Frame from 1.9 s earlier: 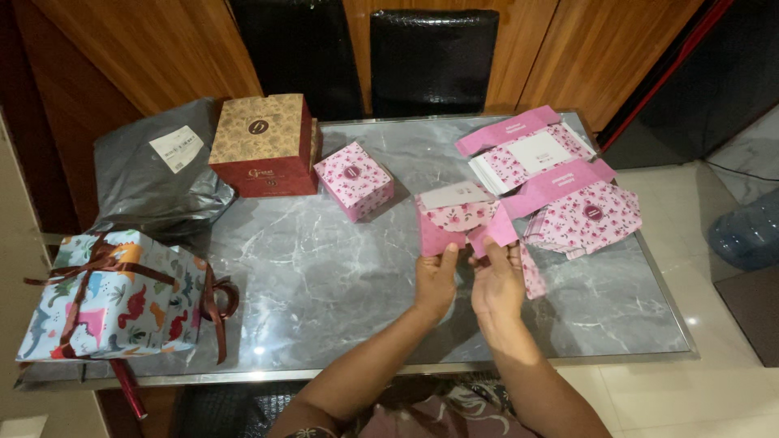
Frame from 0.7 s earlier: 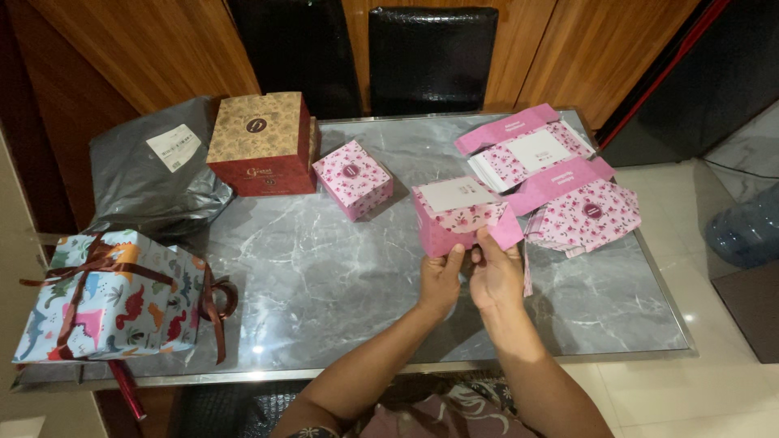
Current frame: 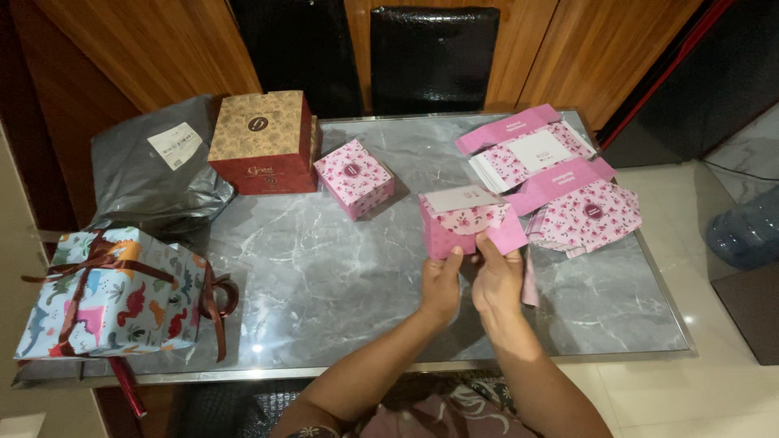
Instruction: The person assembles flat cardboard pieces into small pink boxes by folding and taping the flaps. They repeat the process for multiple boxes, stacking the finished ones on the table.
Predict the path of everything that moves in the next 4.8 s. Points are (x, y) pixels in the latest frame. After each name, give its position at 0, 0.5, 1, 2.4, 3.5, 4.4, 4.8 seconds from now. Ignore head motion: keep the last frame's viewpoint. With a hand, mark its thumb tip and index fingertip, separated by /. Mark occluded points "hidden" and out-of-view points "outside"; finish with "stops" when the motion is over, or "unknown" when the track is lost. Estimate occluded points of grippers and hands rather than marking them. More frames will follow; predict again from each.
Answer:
pink floral box: (470, 224) (472, 227) (475, 226) (466, 233) (442, 282) stops
left hand: (458, 250)/(470, 246) (458, 247)/(469, 240) (456, 246)/(471, 240) (454, 250)/(471, 251) (404, 298)/(384, 232) (413, 288)/(414, 272) (412, 287)/(416, 279)
right hand: (484, 235)/(488, 226) (489, 233)/(484, 219) (502, 243)/(508, 245) (481, 247)/(480, 238) (491, 287)/(495, 266) (471, 293)/(488, 260) (472, 290)/(487, 259)

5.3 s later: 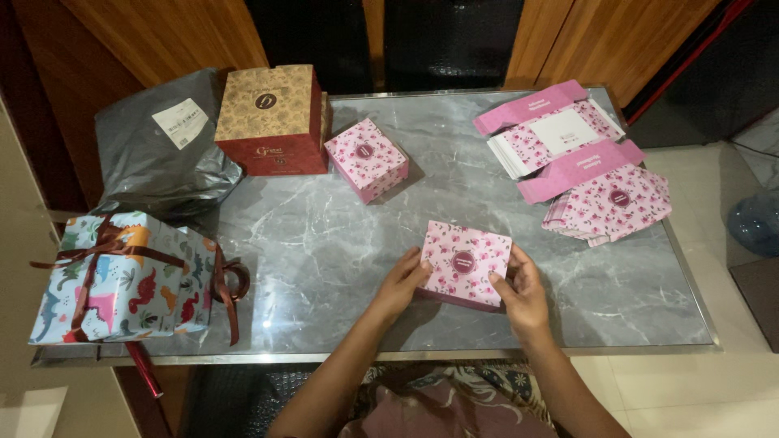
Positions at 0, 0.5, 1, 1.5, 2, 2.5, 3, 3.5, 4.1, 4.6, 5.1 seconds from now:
pink floral box: (465, 264) (471, 265) (485, 257) (455, 241) (427, 236) (433, 248) (431, 244) (428, 247) (428, 241) (446, 245) (453, 249)
left hand: (425, 264)/(430, 252) (434, 264)/(437, 248) (473, 298)/(433, 220) (436, 280)/(407, 214) (408, 270)/(409, 244) (414, 272)/(413, 227) (411, 270)/(414, 231) (406, 269)/(408, 229) (411, 267)/(409, 220) (409, 262)/(410, 205) (417, 246)/(416, 211)
right hand: (490, 275)/(507, 244) (499, 278)/(515, 246) (524, 278)/(532, 250) (508, 289)/(527, 286) (474, 291)/(500, 259) (458, 296)/(473, 282) (467, 289)/(495, 273) (453, 295)/(467, 277) (460, 289)/(489, 262) (482, 276)/(489, 215) (483, 257)/(486, 224)

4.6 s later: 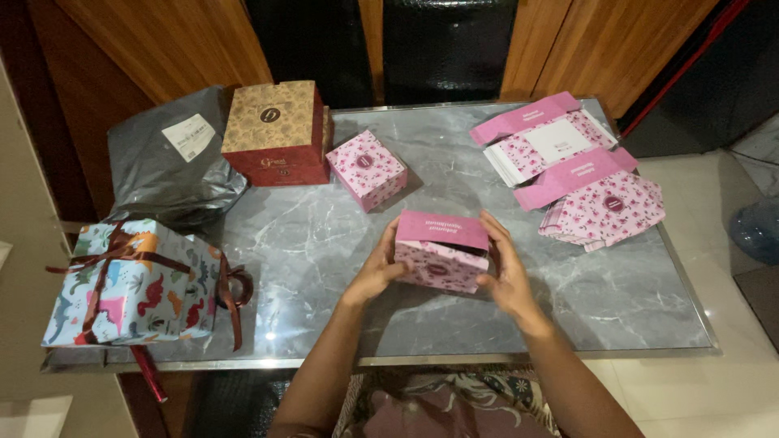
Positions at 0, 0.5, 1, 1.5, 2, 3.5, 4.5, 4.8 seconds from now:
pink floral box: (442, 251) (448, 255) (455, 254) (454, 255) (464, 259) (429, 286) (364, 150) (359, 145)
pink floral box: (368, 169) (368, 169) (368, 169) (368, 169) (368, 169) (368, 169) (368, 169) (354, 181)
left hand: (407, 269)/(407, 214) (414, 252)/(413, 219) (428, 253)/(421, 221) (427, 254)/(417, 223) (437, 257)/(427, 227) (402, 240)/(412, 239) (372, 204)/(360, 192) (378, 198)/(361, 188)
right hand: (476, 279)/(482, 221) (478, 261)/(480, 229) (483, 265)/(482, 238) (493, 267)/(478, 235) (486, 266)/(506, 214) (458, 269)/(457, 238) (407, 144)/(410, 155) (401, 145)/(408, 157)

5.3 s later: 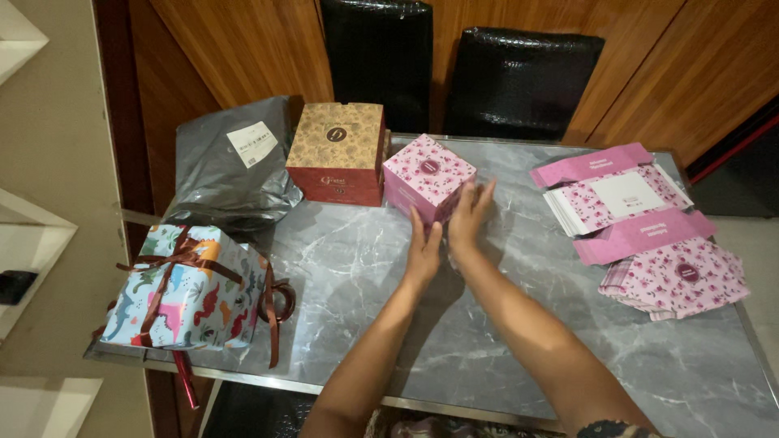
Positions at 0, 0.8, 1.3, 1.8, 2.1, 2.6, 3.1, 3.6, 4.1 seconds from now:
pink floral box: (428, 174) (413, 141) stops
pink floral box: (420, 209) (413, 181) stops
flat pink floral cardboard box blank: (643, 227) (643, 227) (643, 227) (643, 227) (660, 220) (695, 211) (543, 253) (508, 268) (513, 266)
left hand: (438, 225)/(413, 206) (427, 186)/(411, 181) (491, 234)/(479, 215) (520, 261)/(515, 235) (515, 255)/(512, 234) (521, 259)/(521, 242) (482, 294)/(483, 269) (425, 310)/(402, 280) (496, 369)/(493, 315)
right hand: (470, 189)/(488, 182) (463, 170)/(456, 166) (545, 242)/(557, 214) (611, 296)/(624, 266) (644, 296)/(645, 278) outside (579, 342)/(584, 321) (542, 343)/(567, 313) (498, 365)/(512, 320)

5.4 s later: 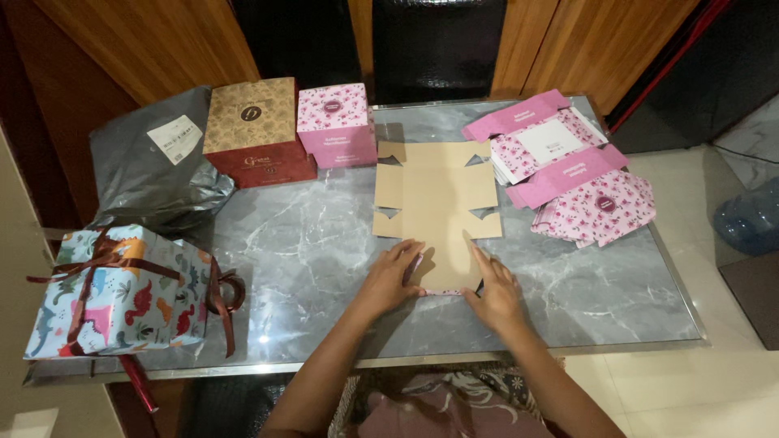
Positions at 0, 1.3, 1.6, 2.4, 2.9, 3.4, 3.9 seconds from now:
flat pink floral cardboard box blank: (438, 214) (439, 249) (439, 243) (444, 236) (408, 235) (416, 213) (423, 237)
left hand: (423, 298)/(422, 242) (382, 295)/(378, 280) (387, 306)/(390, 264) (387, 267)/(384, 219) (335, 334)/(348, 279) (387, 271)/(385, 267) (329, 228)/(329, 213)
right hand: (464, 291)/(477, 242) (467, 332)/(446, 286) (457, 326)/(443, 283) (463, 278)/(454, 250) (449, 263)/(440, 257) (454, 241)/(471, 204) (452, 278)/(493, 243)

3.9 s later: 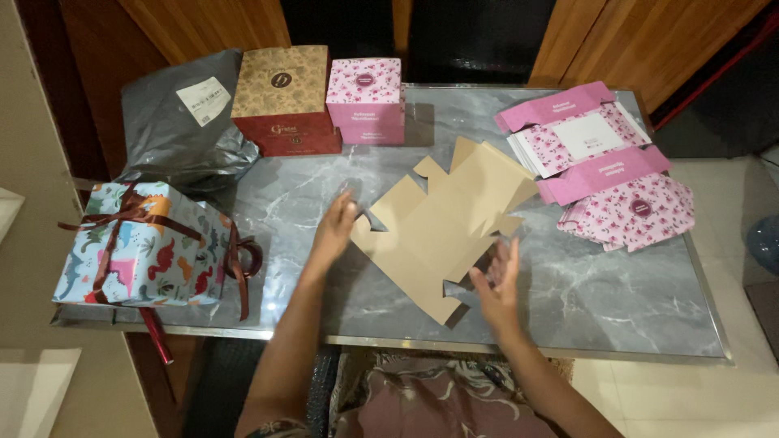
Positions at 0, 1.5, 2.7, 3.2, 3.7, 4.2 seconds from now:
flat pink floral cardboard box blank: (444, 225) (430, 226) (496, 220) (491, 221) (489, 219) (473, 234)
left hand: (351, 207)/(351, 192) (377, 248)/(378, 223) (481, 238)/(474, 236) (481, 240)/(476, 240) (481, 249)/(482, 251) (458, 269)/(453, 276)
right hand: (471, 269)/(517, 239) (468, 280)/(461, 265) (515, 267)/(522, 263) (522, 262)/(529, 260) (495, 275)/(502, 260) (546, 247)/(552, 230)

